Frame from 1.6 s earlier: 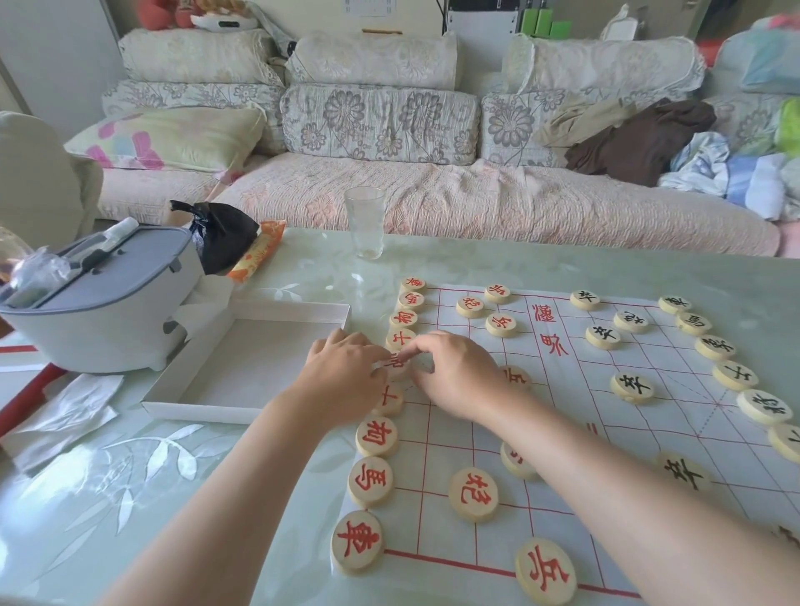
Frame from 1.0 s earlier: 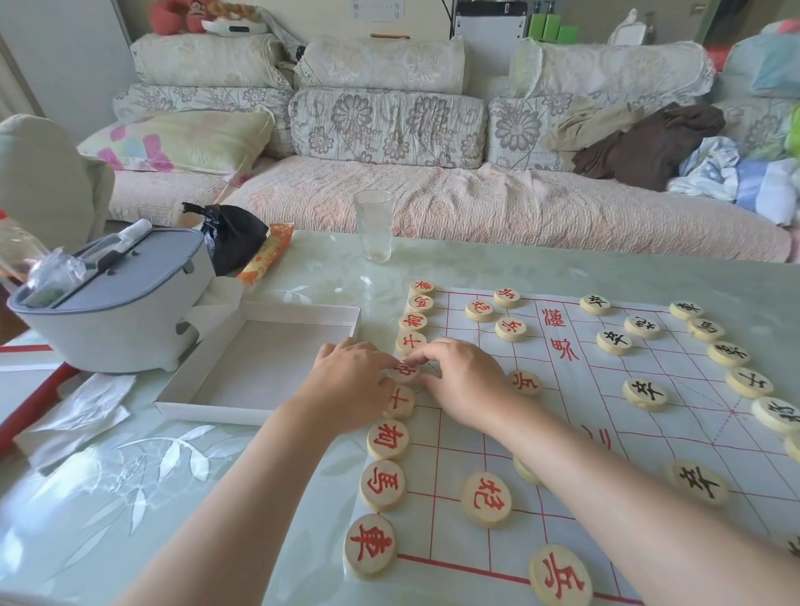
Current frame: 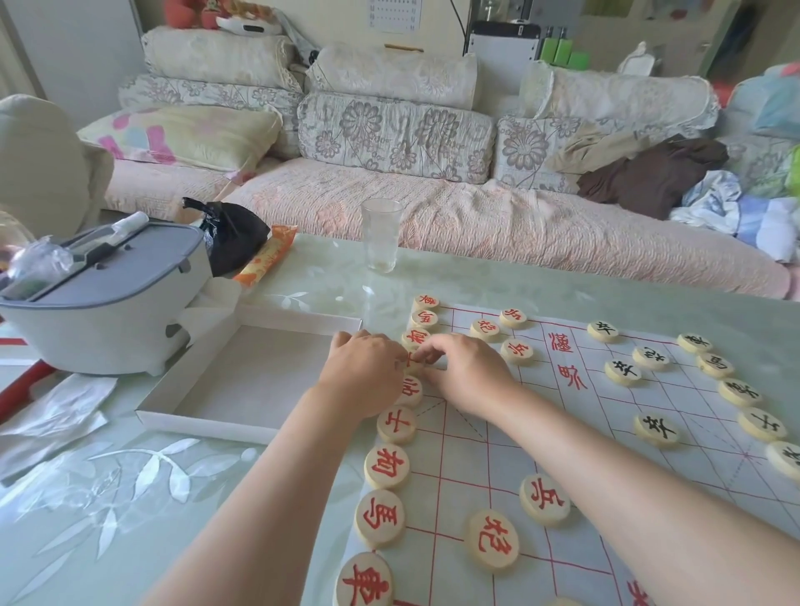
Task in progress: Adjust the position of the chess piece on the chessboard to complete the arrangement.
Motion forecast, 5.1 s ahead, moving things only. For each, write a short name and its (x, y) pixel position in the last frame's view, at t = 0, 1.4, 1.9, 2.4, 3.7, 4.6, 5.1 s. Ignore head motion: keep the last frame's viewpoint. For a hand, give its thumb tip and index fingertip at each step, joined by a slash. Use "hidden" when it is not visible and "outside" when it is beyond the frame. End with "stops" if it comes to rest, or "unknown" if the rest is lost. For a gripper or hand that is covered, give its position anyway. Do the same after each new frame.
red elephant chess piece: (418, 339) (419, 297) (424, 334) (419, 338) stops
left hand: (397, 351)/(411, 353) (411, 284)/(406, 286) (406, 325)/(413, 313) (408, 333)/(419, 327) (398, 311)/(409, 298) (402, 307)/(422, 297) (403, 302)/(416, 292)
right hand: (415, 363)/(414, 354) (422, 315)/(408, 284) (414, 344)/(425, 331) (412, 344)/(422, 333) (428, 311)/(429, 309) (418, 306)/(432, 309) (429, 305)/(435, 299)

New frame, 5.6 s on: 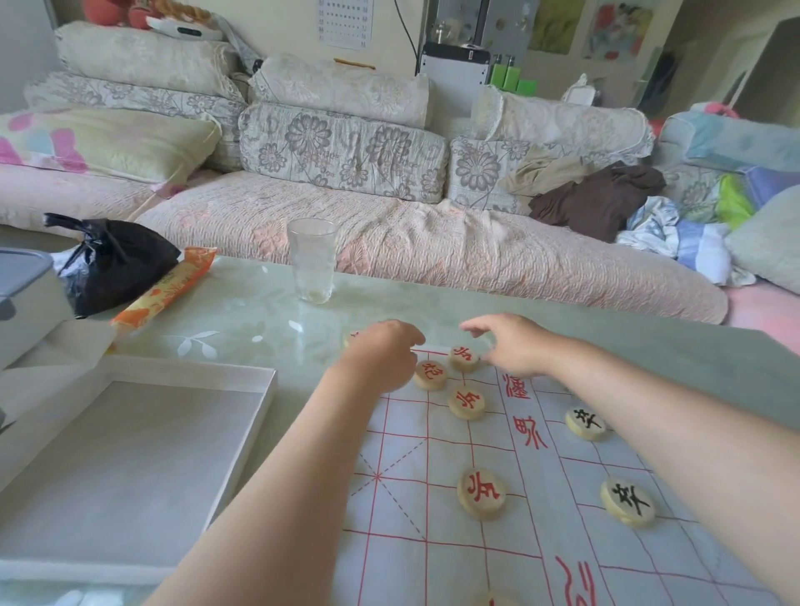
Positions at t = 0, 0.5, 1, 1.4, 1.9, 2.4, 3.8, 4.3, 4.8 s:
left hand: (408, 351)/(421, 335) (405, 354)/(432, 339) (435, 370)/(431, 351) (444, 371)/(434, 350) (440, 376)/(436, 349) (443, 387)/(445, 372) (527, 442)/(532, 404) outside/(687, 588) outside
right hand: (484, 354)/(464, 325) (459, 357)/(454, 327) (456, 362)/(458, 335) (460, 363)/(459, 331) (461, 366)/(460, 334) (477, 405)/(449, 383) (597, 435)/(573, 412) outside/(693, 600) outside

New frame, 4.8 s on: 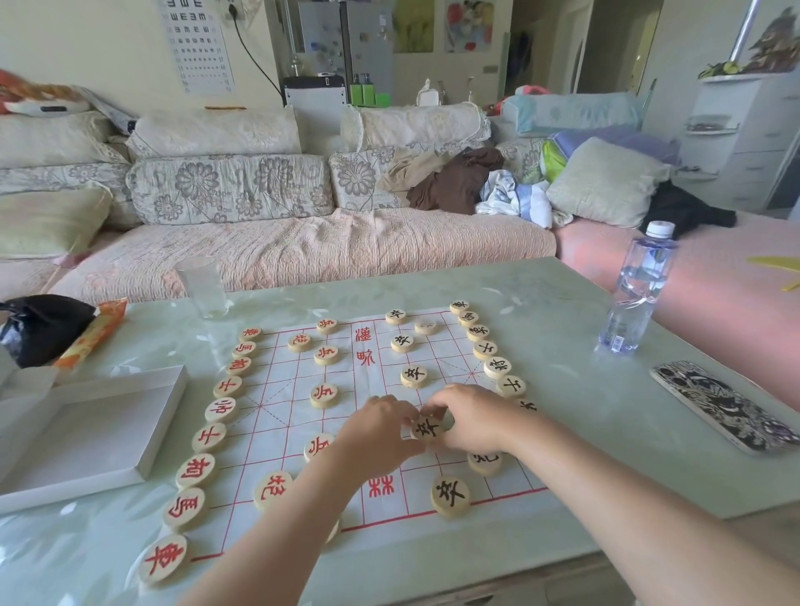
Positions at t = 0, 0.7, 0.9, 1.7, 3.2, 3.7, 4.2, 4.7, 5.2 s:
left hand: (426, 438)/(423, 407) (443, 505)/(442, 469) (443, 513)/(440, 472) (454, 516)/(444, 474) (551, 478)/(547, 448) (560, 473)/(557, 449) (528, 423)/(532, 411) (545, 436)/(547, 406) (552, 448)/(550, 428)
right hand: (431, 437)/(418, 415) (454, 511)/(461, 466) (447, 509)/(459, 480) (494, 462)/(476, 425) (568, 485)/(565, 457) (575, 481)/(567, 445) (534, 437)/(561, 429) (553, 439)/(538, 416) (570, 435)/(561, 417)

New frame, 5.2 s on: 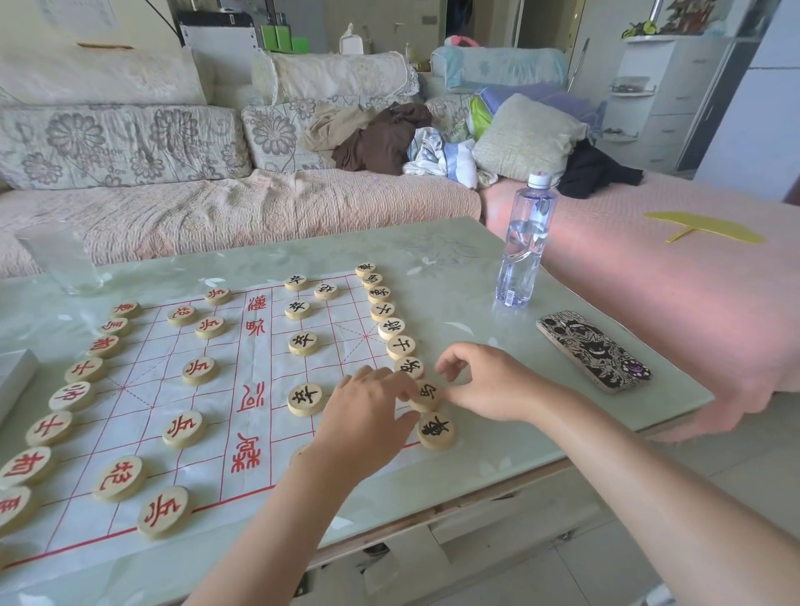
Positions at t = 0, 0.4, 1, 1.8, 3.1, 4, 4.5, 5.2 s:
left hand: (419, 405)/(420, 385) (446, 433)/(439, 409) (380, 361)/(392, 357) (378, 347)/(380, 334) (362, 314)/(368, 303) (370, 309)/(377, 301) (354, 296)/(364, 283) (372, 292)/(372, 286)
right hand: (442, 390)/(435, 374) (438, 445)/(444, 416) (430, 350)/(411, 348) (431, 337)/(415, 332) (417, 309)/(405, 303) (399, 304)/(391, 306) (401, 285)/(393, 280) (385, 294)/(372, 282)

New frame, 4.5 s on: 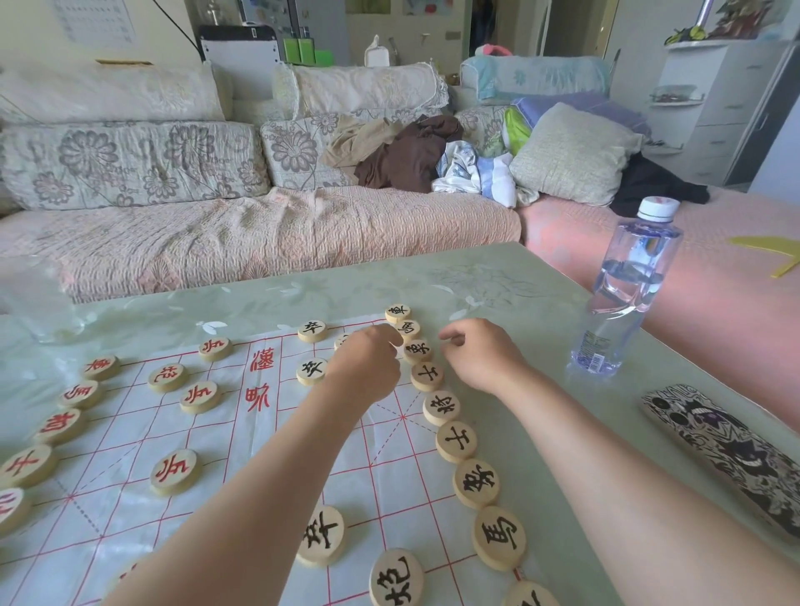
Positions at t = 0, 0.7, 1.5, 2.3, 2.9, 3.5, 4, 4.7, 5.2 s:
left hand: (386, 355)/(399, 337) (409, 350)/(409, 340) (380, 327)/(400, 312) (387, 326)/(398, 309) (399, 327)/(399, 314) (372, 320)/(394, 304) (313, 306)/(333, 288) (319, 329)/(307, 308) (317, 328)/(311, 308)
right hand: (450, 343)/(437, 333) (427, 352)/(409, 335) (389, 320)/(416, 330) (399, 327)/(401, 315) (416, 319)/(407, 318) (418, 310)/(396, 307) (369, 304)/(351, 294) (333, 345)/(333, 323) (333, 343)/(331, 323)

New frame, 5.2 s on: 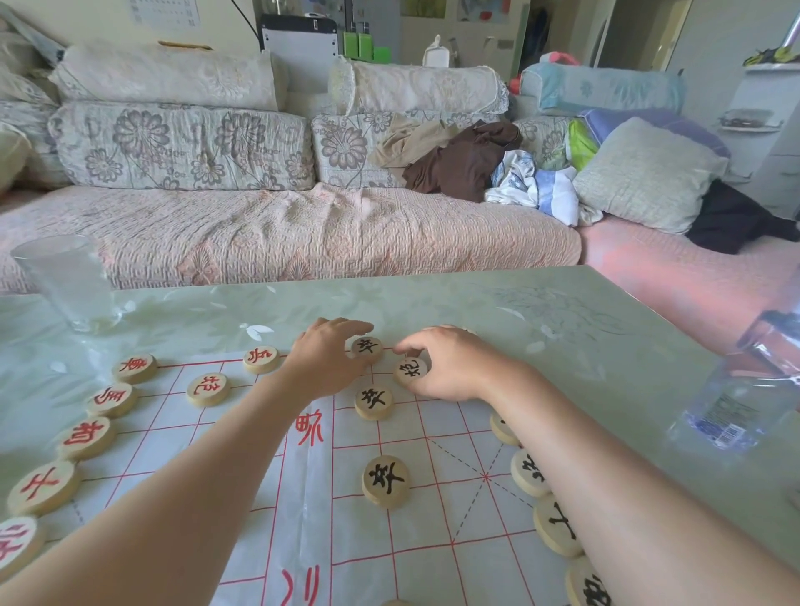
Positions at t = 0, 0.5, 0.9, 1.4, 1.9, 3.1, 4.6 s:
black cannon chess piece: (411, 370) (410, 370) (410, 368) hidden hidden hidden (405, 387)
black soldier chess piece: (372, 401) (372, 401) (372, 401) (372, 401) (372, 401) (370, 407) (365, 422)
left hand: (377, 349)/(370, 324) (377, 346)/(366, 323) (376, 349)/(364, 322) (362, 349)/(361, 334) (350, 378)/(368, 361) (359, 415)/(360, 383) (374, 507)/(371, 451)
right hand: (399, 371)/(394, 345) (395, 373)/(394, 346) (399, 371)/(394, 346) (395, 353)/(364, 345) (369, 374)/(369, 363) (362, 417)/(363, 372) (382, 518)/(377, 465)

